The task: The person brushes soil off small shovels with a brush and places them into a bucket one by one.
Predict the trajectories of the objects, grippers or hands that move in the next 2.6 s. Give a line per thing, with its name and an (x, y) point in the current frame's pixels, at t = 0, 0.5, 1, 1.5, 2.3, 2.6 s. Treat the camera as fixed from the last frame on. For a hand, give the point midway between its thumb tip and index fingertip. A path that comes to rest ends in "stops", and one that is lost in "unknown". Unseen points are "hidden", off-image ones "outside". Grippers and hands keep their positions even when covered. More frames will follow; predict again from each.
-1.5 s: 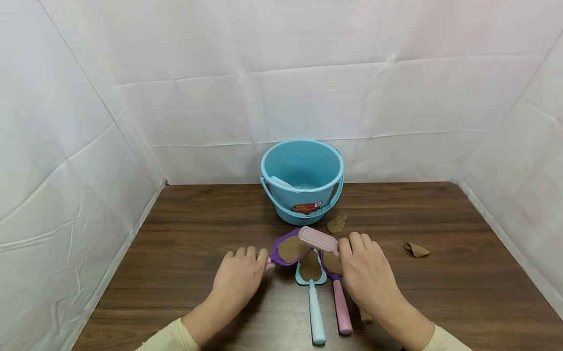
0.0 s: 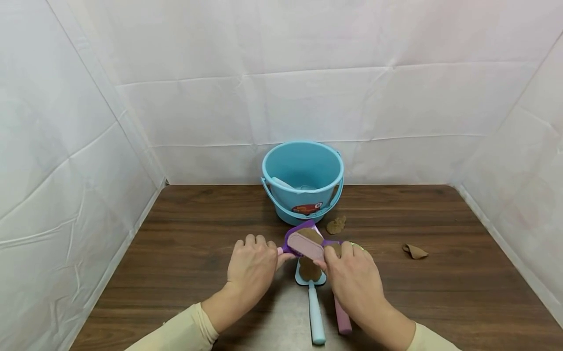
pink scrub brush: (306, 246) (327, 235) (301, 250) (322, 233) (311, 243) (331, 225)
oval brown soil piece: (310, 235) (302, 245) (314, 241) (307, 244) (307, 235) (305, 239)
right hand: (327, 258) (342, 252) (324, 263) (341, 248) (333, 256) (348, 244)

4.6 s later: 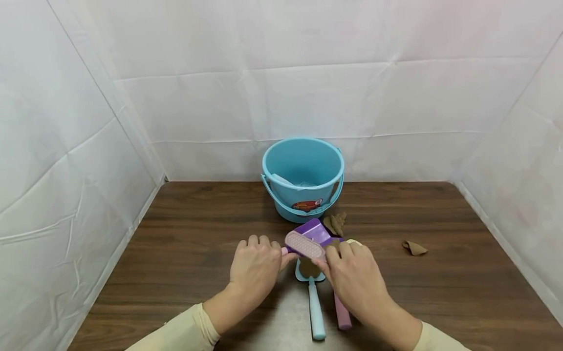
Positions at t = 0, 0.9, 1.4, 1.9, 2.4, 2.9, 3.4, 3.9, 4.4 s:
pink scrub brush: (304, 245) (326, 225) (296, 251) (321, 222) (303, 236) (320, 220) (294, 249) (329, 217) (298, 243)
purple shovel with pink handle: (289, 249) (291, 255) (292, 258) (292, 264) (290, 259) (292, 264) (293, 260) (291, 262) (294, 257)
left hand: (284, 254) (279, 265) (288, 264) (284, 267) (284, 263) (285, 266) (287, 264) (284, 264) (289, 262)
right hand: (329, 256) (347, 246) (321, 264) (341, 241) (328, 252) (340, 239) (321, 260) (348, 237) (325, 254)

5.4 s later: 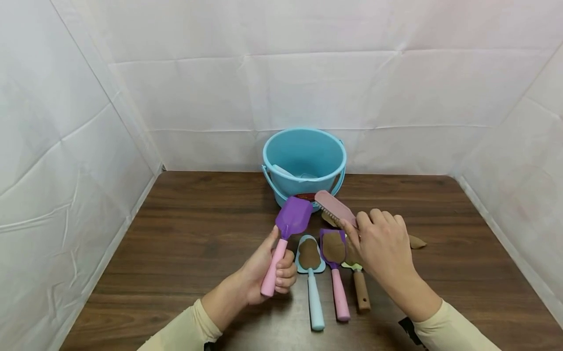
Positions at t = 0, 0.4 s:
purple shovel with pink handle: (285, 237) (284, 218)
left hand: (279, 241) (278, 226)

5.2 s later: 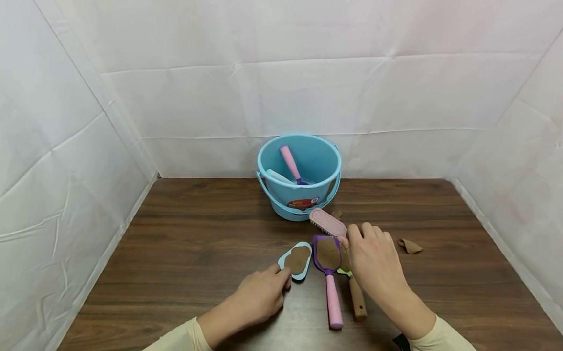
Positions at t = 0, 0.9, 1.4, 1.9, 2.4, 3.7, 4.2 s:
pink scrub brush: (328, 222) (325, 222) (324, 222) (314, 227) (297, 237) (299, 234) (304, 232)
light blue wavy-edged shovel: (287, 274) (283, 253) (280, 243) (282, 239) stops
pear-shaped brown soil piece: (297, 259) (300, 243) (301, 237) (298, 235) (308, 223) stops
left hand: (285, 284) (277, 254) (275, 243) (275, 243) (277, 240) stops
right hand: (349, 238) (346, 239) (345, 240) (335, 244) (318, 251) (321, 247) (324, 247)

